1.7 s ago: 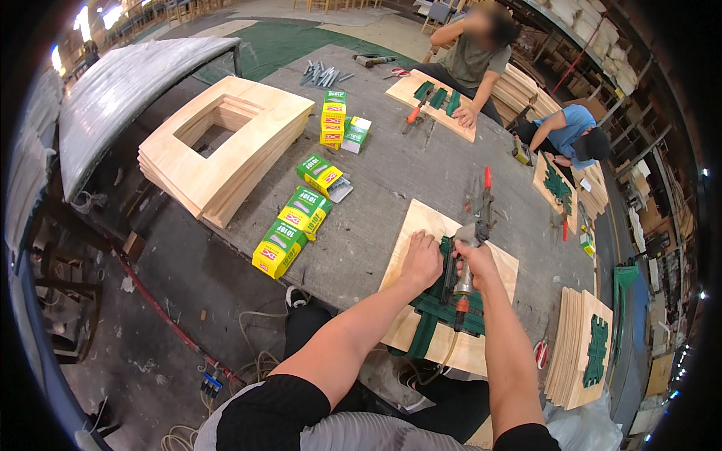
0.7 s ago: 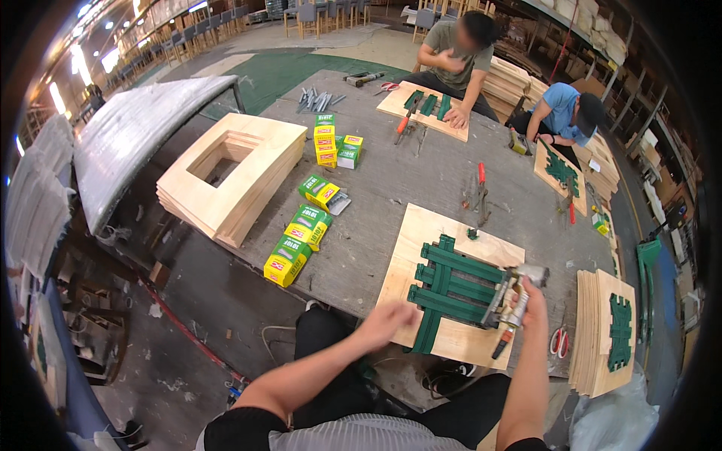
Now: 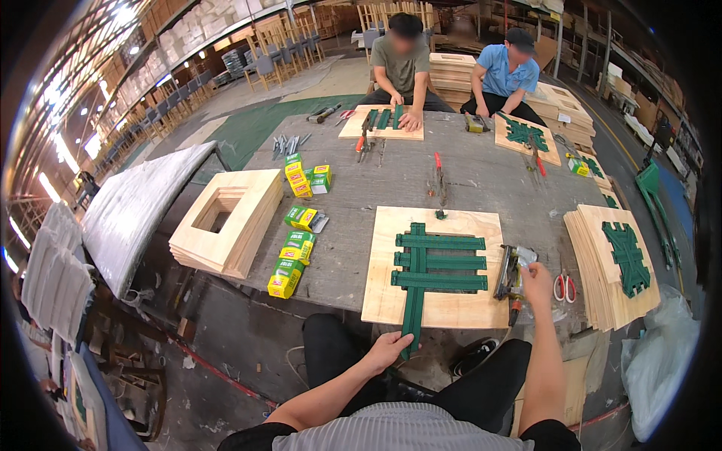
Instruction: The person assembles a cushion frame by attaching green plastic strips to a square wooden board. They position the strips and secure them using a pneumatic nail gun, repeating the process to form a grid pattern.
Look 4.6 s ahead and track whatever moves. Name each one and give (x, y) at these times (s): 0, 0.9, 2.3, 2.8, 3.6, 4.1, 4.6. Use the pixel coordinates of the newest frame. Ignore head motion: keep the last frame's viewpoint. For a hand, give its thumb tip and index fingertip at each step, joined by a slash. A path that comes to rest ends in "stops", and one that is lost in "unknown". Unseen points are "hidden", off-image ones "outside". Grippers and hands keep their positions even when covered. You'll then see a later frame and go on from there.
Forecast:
long green webbing strap: (413, 310) (411, 303) (413, 314) (415, 315) (416, 315) (426, 299) (430, 312)
left hand: (415, 337)/(421, 342) (399, 326)/(420, 296) (405, 329)/(426, 312) (404, 328)/(427, 313) (404, 328)/(429, 317) (406, 343)/(431, 325) (422, 333)/(428, 334)
right hand: (518, 270)/(523, 271) (411, 311)/(403, 321) (408, 341)/(403, 350) (409, 343)/(403, 352) (412, 344)/(406, 353) (414, 338)/(411, 344) (424, 328)/(411, 333)

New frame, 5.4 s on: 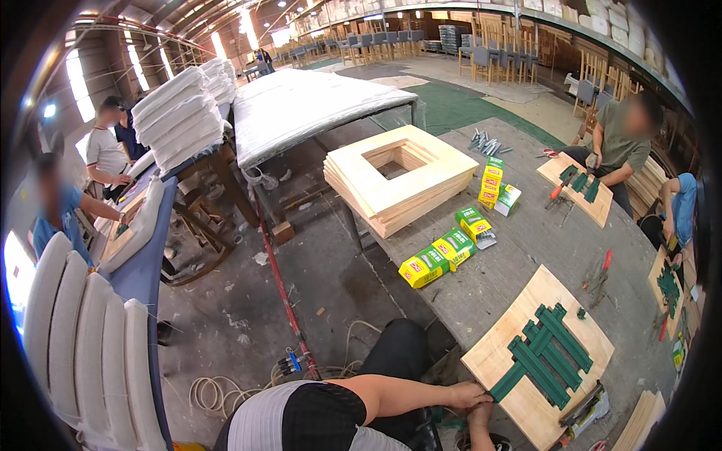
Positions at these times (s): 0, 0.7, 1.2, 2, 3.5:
pneumatic staple gun: (587, 413) (577, 406) (586, 414) (515, 401) (519, 418)
left hand: (493, 397)/(498, 390) (479, 394)/(470, 394) (486, 396)/(489, 391) (490, 399)/(493, 392) (490, 403)/(482, 405)
right hand: (472, 394)/(484, 387) (577, 405)/(578, 411) (607, 392)/(601, 401) (514, 387)/(518, 387) (525, 400)/(527, 400)

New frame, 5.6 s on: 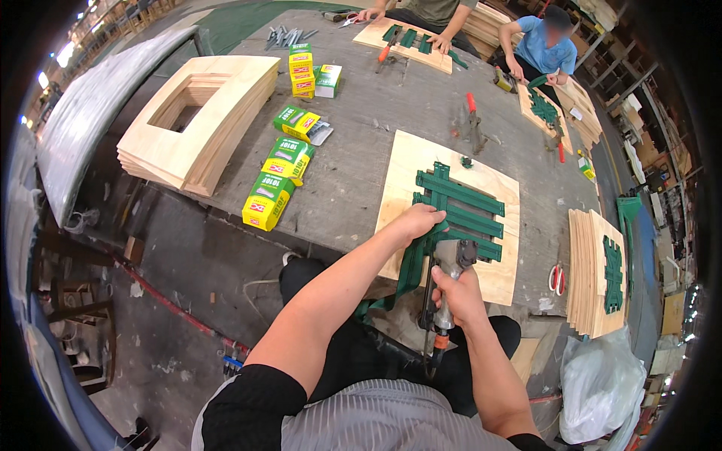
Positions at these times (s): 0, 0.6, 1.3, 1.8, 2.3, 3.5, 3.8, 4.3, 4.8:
pneumatic staple gun: (444, 284) (505, 288) (477, 296) (465, 292) (515, 289) (500, 279) stops
long green webbing strap: (415, 254) (435, 240) (426, 260) stops
left hand: (446, 211)/(447, 221) (439, 252)/(425, 253) (453, 299)/(466, 299) (439, 338)/(451, 312) (336, 198)/(337, 175) (288, 125)/(307, 109) (300, 138)/(323, 120) (322, 144)/(342, 123) (340, 107)/(330, 107)
right hand: (433, 269)/(437, 267) (516, 265)/(509, 267) (511, 277)/(476, 266) (504, 260)/(466, 256) (543, 279)/(520, 266) (526, 272)/(495, 269) stops

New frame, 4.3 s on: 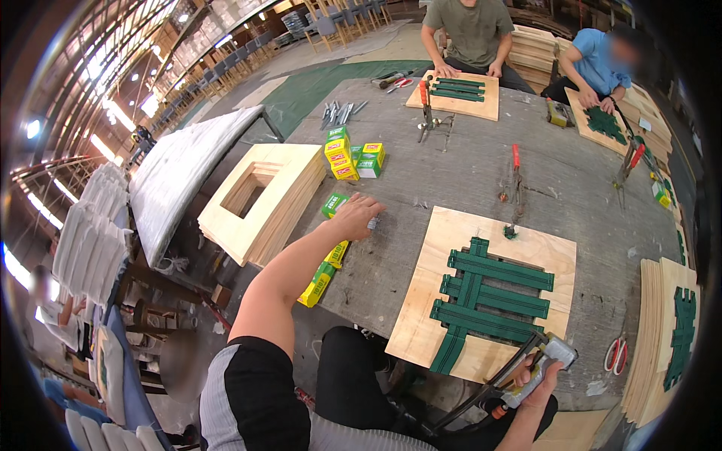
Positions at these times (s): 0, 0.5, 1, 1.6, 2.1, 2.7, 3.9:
metal staple strips: hidden (424, 182) (424, 182) (444, 180) (399, 185) (392, 207) (415, 341)
left hand: (367, 231)/(384, 208) (373, 197)/(366, 196) (383, 198)/(382, 183) (434, 193)/(432, 173) (393, 195)/(391, 179) (387, 209)/(389, 200) (415, 325)/(416, 323)
right hand: (566, 361)/(531, 360) (566, 361)/(535, 354) (561, 362)/(535, 350) (560, 374)/(524, 374) (556, 369)/(530, 355) (555, 363)/(533, 348) (570, 363)/(536, 352)

